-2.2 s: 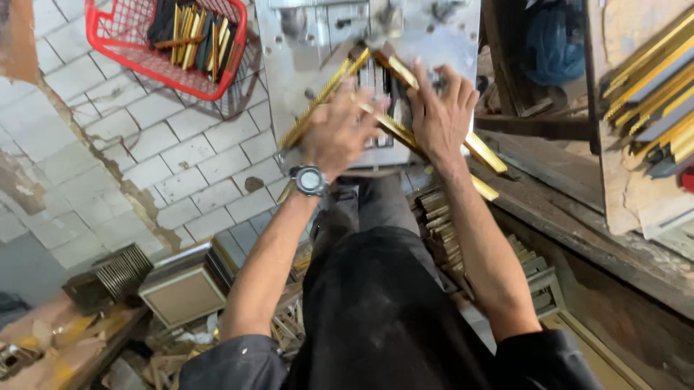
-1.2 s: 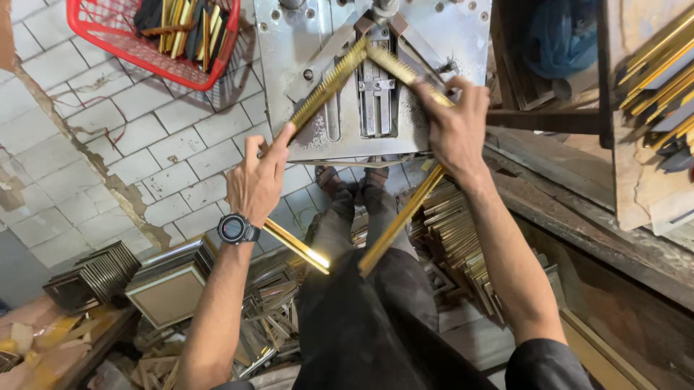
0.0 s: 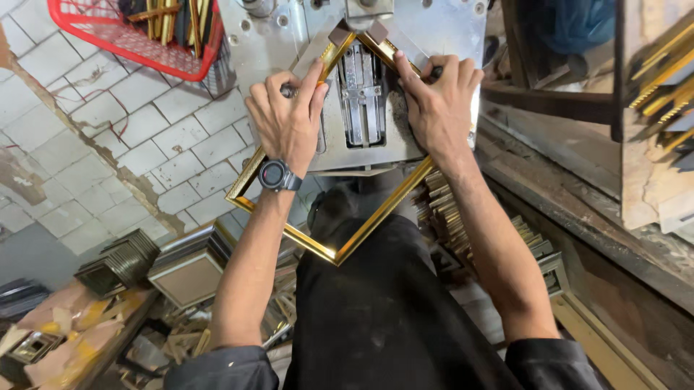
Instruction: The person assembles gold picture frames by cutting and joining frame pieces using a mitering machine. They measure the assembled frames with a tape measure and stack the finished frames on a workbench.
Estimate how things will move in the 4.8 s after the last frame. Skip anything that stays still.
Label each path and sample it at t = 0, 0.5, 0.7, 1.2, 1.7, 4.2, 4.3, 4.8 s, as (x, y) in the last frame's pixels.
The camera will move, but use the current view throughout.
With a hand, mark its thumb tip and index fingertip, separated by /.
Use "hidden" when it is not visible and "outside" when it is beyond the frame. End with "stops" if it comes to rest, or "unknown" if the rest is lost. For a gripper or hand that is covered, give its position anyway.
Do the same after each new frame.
gold picture frame: (349, 149) (348, 157) (343, 156) (343, 157) (330, 177) (358, 159) (358, 157) (352, 133)
left hand: (324, 89)/(317, 67) (323, 86)/(324, 68) (322, 87)/(321, 68) (320, 103)/(317, 82) (282, 255)/(288, 252) unknown
right hand: (407, 82)/(399, 57) (403, 84)/(409, 75) (403, 85)/(409, 75) (404, 92)/(412, 83) (374, 143)/(371, 113) (420, 96)/(418, 87) (420, 90)/(416, 72) (421, 75)/(412, 53)

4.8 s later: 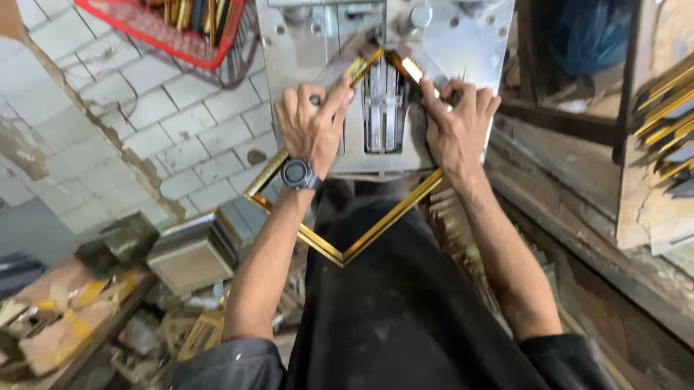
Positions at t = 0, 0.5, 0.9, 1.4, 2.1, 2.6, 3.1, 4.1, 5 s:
gold picture frame: (363, 160) (363, 187) (366, 227) outside outside stops
short gold molding strip: hidden hidden hidden hidden outside outside (344, 129) (351, 104) (361, 98)
long gold molding strip: hidden hidden hidden hidden hidden outside (524, 206) (458, 142) (465, 141)
left hand: (348, 106)/(348, 87) (348, 120)/(345, 99) (309, 223)/(285, 225) outside outside outside (345, 174)/(343, 154) (354, 123)/(352, 102) (361, 127)/(360, 112)
right hand: (432, 107)/(424, 87) (429, 125)/(421, 103) (424, 225)/(426, 206) outside outside outside (502, 177)/(503, 162) (431, 116)/(430, 96) (431, 123)/(432, 103)

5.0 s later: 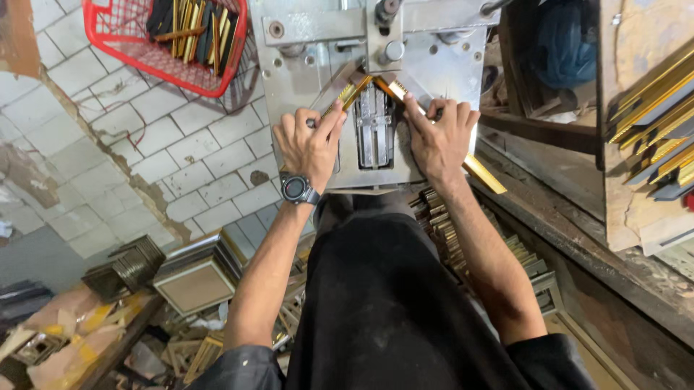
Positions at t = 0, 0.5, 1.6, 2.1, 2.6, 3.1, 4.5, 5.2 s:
short gold molding strip: (346, 101) (342, 99) hidden outside stops
long gold molding strip: (440, 134) (436, 136) outside outside stops
short gold molding strip: hidden hidden hidden outside outside outside (359, 100) (360, 97)
long gold molding strip: hidden hidden hidden hidden outside outside (453, 134) (456, 132)
left hand: (341, 122)/(339, 108) (338, 116)/(335, 101) (650, 30)/outside outside outside outside (357, 124)/(355, 105) (358, 115)/(356, 97)
right hand: (406, 117)/(405, 99) (404, 112)/(403, 92) outside outside outside outside (429, 122)/(429, 104) (433, 111)/(429, 92)

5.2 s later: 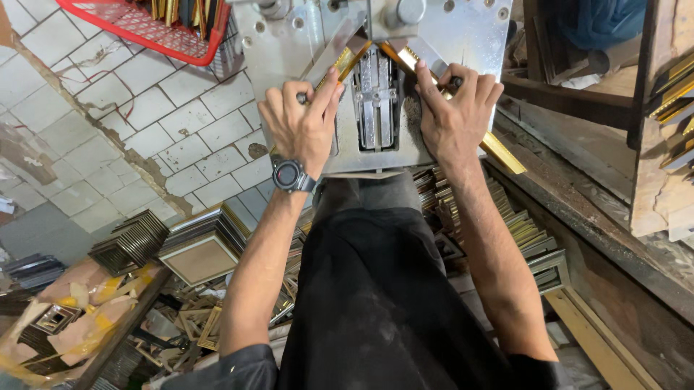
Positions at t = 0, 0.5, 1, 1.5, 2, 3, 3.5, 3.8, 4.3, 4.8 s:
short gold molding strip: outside outside outside outside outside (585, 40) (422, 116) hidden hidden hidden
long gold molding strip: outside outside outside outside outside (588, 181) (433, 232) hidden hidden hidden
short gold molding strip: (342, 68) (351, 71) (348, 65) (327, 93) (323, 168) (316, 294) (300, 251) hidden hidden hidden
long gold molding strip: (453, 108) (458, 115) (460, 110) (422, 102) (389, 174) (288, 174) (300, 128) hidden hidden hidden
gold picture frame with dark back: hidden hidden hidden hidden hidden hidden hidden (356, 166) (357, 152) (358, 173)
left hand: (340, 88)/(336, 67) (347, 92)/(342, 74) (347, 87)/(343, 69) (332, 128)/(320, 112) (352, 171)/(352, 158) (291, 201)/(250, 186) (300, 144)/(300, 119) (321, 116)/(318, 90) (333, 88)/(327, 67) (342, 91)/(334, 70)
right hand: (428, 82)/(424, 59) (430, 89)/(426, 69) (424, 83)/(429, 51) (456, 139)/(479, 100) outside outside (449, 123)/(434, 102) (417, 88)/(416, 63) (415, 78)/(410, 51) (414, 89)/(418, 67)

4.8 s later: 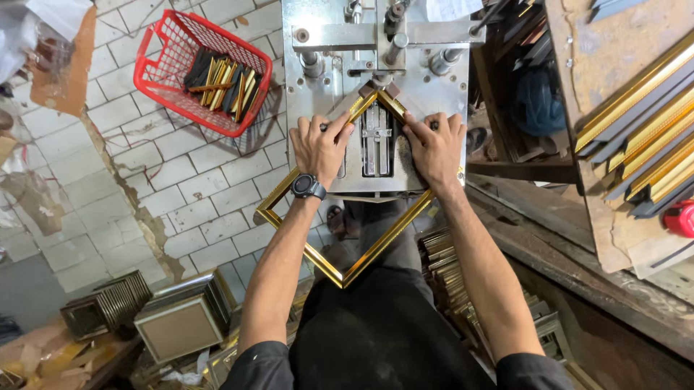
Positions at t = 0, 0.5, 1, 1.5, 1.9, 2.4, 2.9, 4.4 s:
gold picture frame with dark back: (360, 190) (357, 177) (367, 189) (352, 194) (340, 214) (347, 206) (360, 186) (361, 179)
left hand: (352, 123)/(347, 108) (349, 122)/(347, 108) (357, 137)/(355, 119) (303, 258)/(306, 256) (253, 218)/(260, 214) (378, 107)/(364, 108) (342, 140)/(341, 124) (351, 125)/(351, 111)
right hand: (405, 125)/(407, 110) (405, 123)/(408, 114) (416, 131)/(422, 125) (385, 157)/(388, 135) (395, 216)/(403, 213) (404, 216)/(412, 217) (415, 143)/(415, 129) (420, 135)/(410, 112)

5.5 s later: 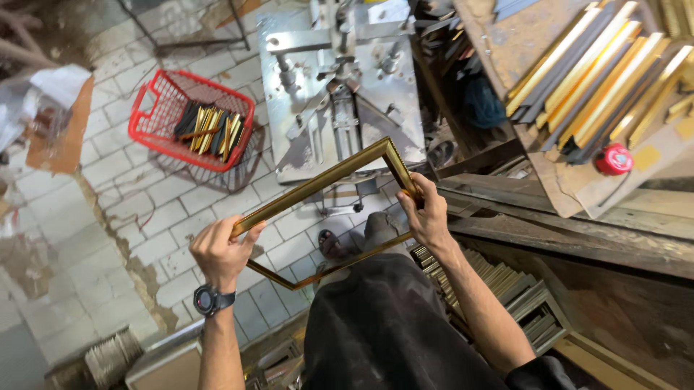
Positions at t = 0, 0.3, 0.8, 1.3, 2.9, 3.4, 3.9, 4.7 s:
gold picture frame with dark back: (331, 214) (357, 185) (398, 109) (392, 100) (378, 156) (406, 156) (401, 156) (344, 132)
red tape measure: (614, 159) (614, 159) (614, 159) (614, 159) hidden (397, 188) (409, 163) (565, 73)
left hand: (262, 223)/(240, 222) (289, 184)/(263, 173) (291, 135)/(268, 120) (298, 154)/(301, 149) (343, 187)/(347, 189) (381, 189)/(373, 184) (377, 191)/(368, 195) (288, 177)/(300, 191)
right hand: (399, 194)/(412, 175) (437, 174)/(456, 155) (484, 110)/(498, 93) (493, 95)/(506, 79) unknown

